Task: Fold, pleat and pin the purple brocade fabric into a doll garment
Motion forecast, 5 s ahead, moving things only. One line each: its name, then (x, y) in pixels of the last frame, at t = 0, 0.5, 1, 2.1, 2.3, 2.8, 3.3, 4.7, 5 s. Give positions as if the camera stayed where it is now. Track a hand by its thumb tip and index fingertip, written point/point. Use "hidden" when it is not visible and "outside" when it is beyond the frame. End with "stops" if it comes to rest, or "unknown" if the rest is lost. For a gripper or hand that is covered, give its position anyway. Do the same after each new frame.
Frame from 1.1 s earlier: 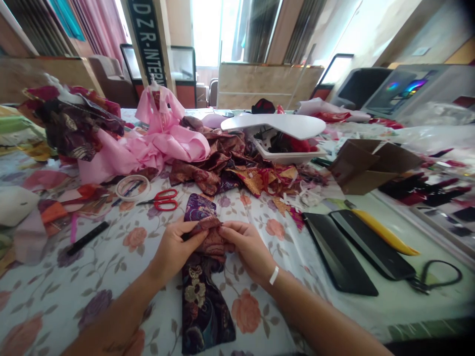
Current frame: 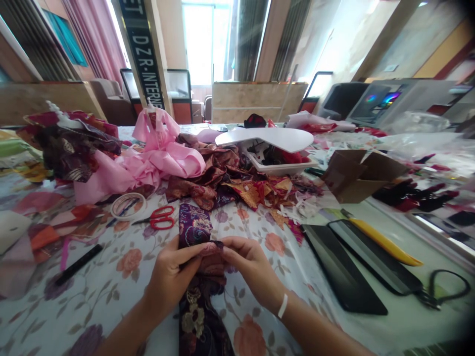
purple brocade fabric: (200, 277) (200, 276) (201, 276) (198, 283) (199, 284) (199, 284) (200, 285) (199, 287) (196, 287)
left hand: (200, 252)/(210, 243) (199, 257)/(213, 247) (197, 263)/(214, 251) (210, 258)/(201, 229) (208, 256)/(199, 236) (207, 258)/(201, 239) (207, 258)/(201, 238) (210, 257)/(199, 234) (207, 253)/(196, 236)
right hand: (217, 248)/(212, 251) (223, 247)/(216, 250) (218, 244)/(217, 254) (212, 256)/(213, 266) (213, 254)/(216, 266) (214, 252)/(218, 266) (214, 251)/(217, 263) (214, 251)/(216, 263) (214, 251)/(211, 260)

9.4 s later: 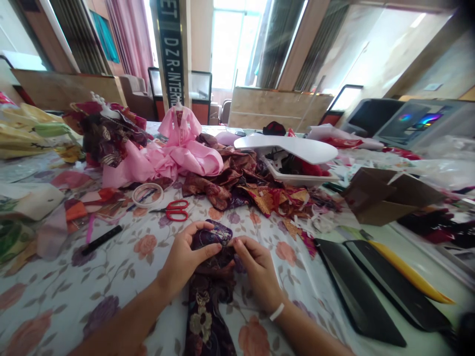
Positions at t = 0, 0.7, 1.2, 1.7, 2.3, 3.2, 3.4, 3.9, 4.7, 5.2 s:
purple brocade fabric: (211, 281) (211, 279) (215, 279) (215, 278) (216, 279) (207, 276) (226, 285) (233, 282) (195, 254) (171, 246)
left hand: (220, 244)/(213, 228) (219, 249)/(216, 225) (220, 251)/(219, 223) (216, 236)/(213, 220) (220, 248)/(224, 227) (216, 241)/(221, 230) (209, 227)/(213, 226) (227, 271)/(232, 237) (178, 231)/(186, 221) (203, 264)/(210, 270)
right hand: (232, 240)/(228, 251) (227, 245)/(226, 252) (233, 239)/(230, 251) (227, 247)/(227, 260) (251, 224)/(245, 215) (235, 248)/(234, 246) (243, 232)/(242, 233) (254, 224)/(256, 225) (223, 265)/(217, 268) (223, 258)/(223, 263)

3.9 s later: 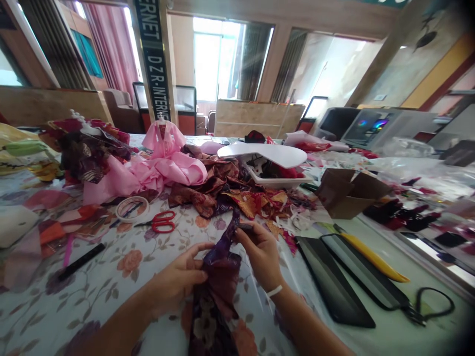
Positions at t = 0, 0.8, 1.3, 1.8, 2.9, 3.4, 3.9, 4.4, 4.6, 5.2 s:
purple brocade fabric: (217, 287) (181, 264) (156, 259) (148, 262) (142, 294) (133, 293) (164, 287) (177, 268) (181, 276) (187, 298)
white tape backing strip: hidden hidden hidden hidden hidden hidden hidden hidden (194, 252) (196, 262)
left hand: (210, 276)/(216, 243) (162, 243)/(171, 232) (189, 273)/(196, 278) (193, 269)/(201, 280) (188, 303)/(190, 315) (184, 278)/(186, 286) (183, 257)/(180, 264) (189, 245)/(184, 253) (193, 244)/(188, 250) (190, 250)/(189, 258)
right hand: (235, 228)/(237, 229) (208, 272)/(203, 276) (209, 265)/(209, 270) (209, 268)/(209, 274) (219, 270)/(219, 285) (206, 290)/(198, 286) (206, 269)/(196, 271) (202, 259)/(201, 259) (200, 259)/(203, 263) (202, 276)/(198, 277)

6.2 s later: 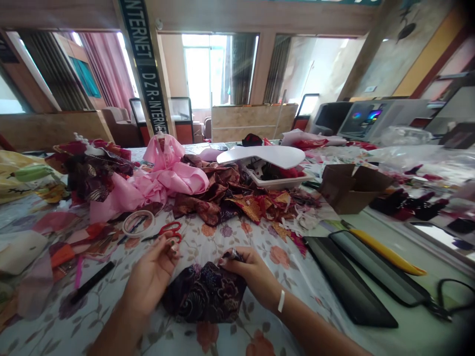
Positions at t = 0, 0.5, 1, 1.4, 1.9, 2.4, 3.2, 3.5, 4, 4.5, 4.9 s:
purple brocade fabric: (206, 293) (218, 300) (213, 299) (203, 282) (200, 275) stops
white tape backing strip: (208, 264) (210, 262) (213, 260) hidden hidden hidden hidden hidden (316, 231) (303, 223) (303, 221)
left hand: (166, 239)/(168, 234) (215, 266)/(224, 267) (204, 249)/(211, 251) (169, 230)/(170, 229) (190, 244)/(185, 248) (213, 264)/(220, 261) (196, 270)/(208, 266) (226, 291)/(226, 287) (181, 268)/(188, 261) (168, 255)/(171, 246) (173, 256)/(177, 248)
right hand: (220, 261)/(223, 270) (216, 268)/(225, 277) (214, 272)/(232, 282) (218, 269)/(216, 268) (231, 263)/(222, 252) (221, 263)/(214, 262) (228, 268)/(218, 270) (225, 286)/(218, 288) (310, 214)/(311, 216) (311, 222)/(310, 227) (312, 221)/(310, 224)

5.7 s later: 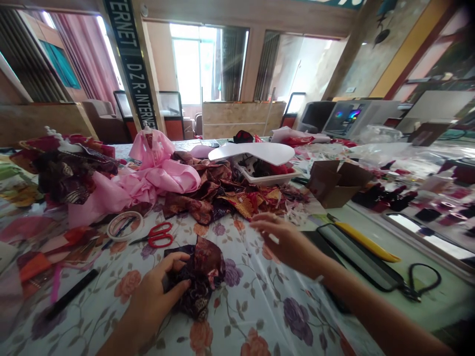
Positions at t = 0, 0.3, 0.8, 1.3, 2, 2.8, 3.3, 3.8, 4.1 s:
purple brocade fabric: (195, 277) (191, 280) (199, 272) (145, 236) (157, 300) (159, 296) stops
left hand: (185, 278)/(186, 258) (188, 278)/(190, 258) (193, 279)/(191, 273) unknown
right hand: (264, 232)/(248, 228) (224, 271)/(200, 261) (226, 257)/(222, 257) (194, 241)/(175, 238) (226, 282)/(228, 290) (243, 296)/(228, 286) (241, 339)/(217, 287) (237, 329)/(225, 289) (247, 335)/(226, 273)

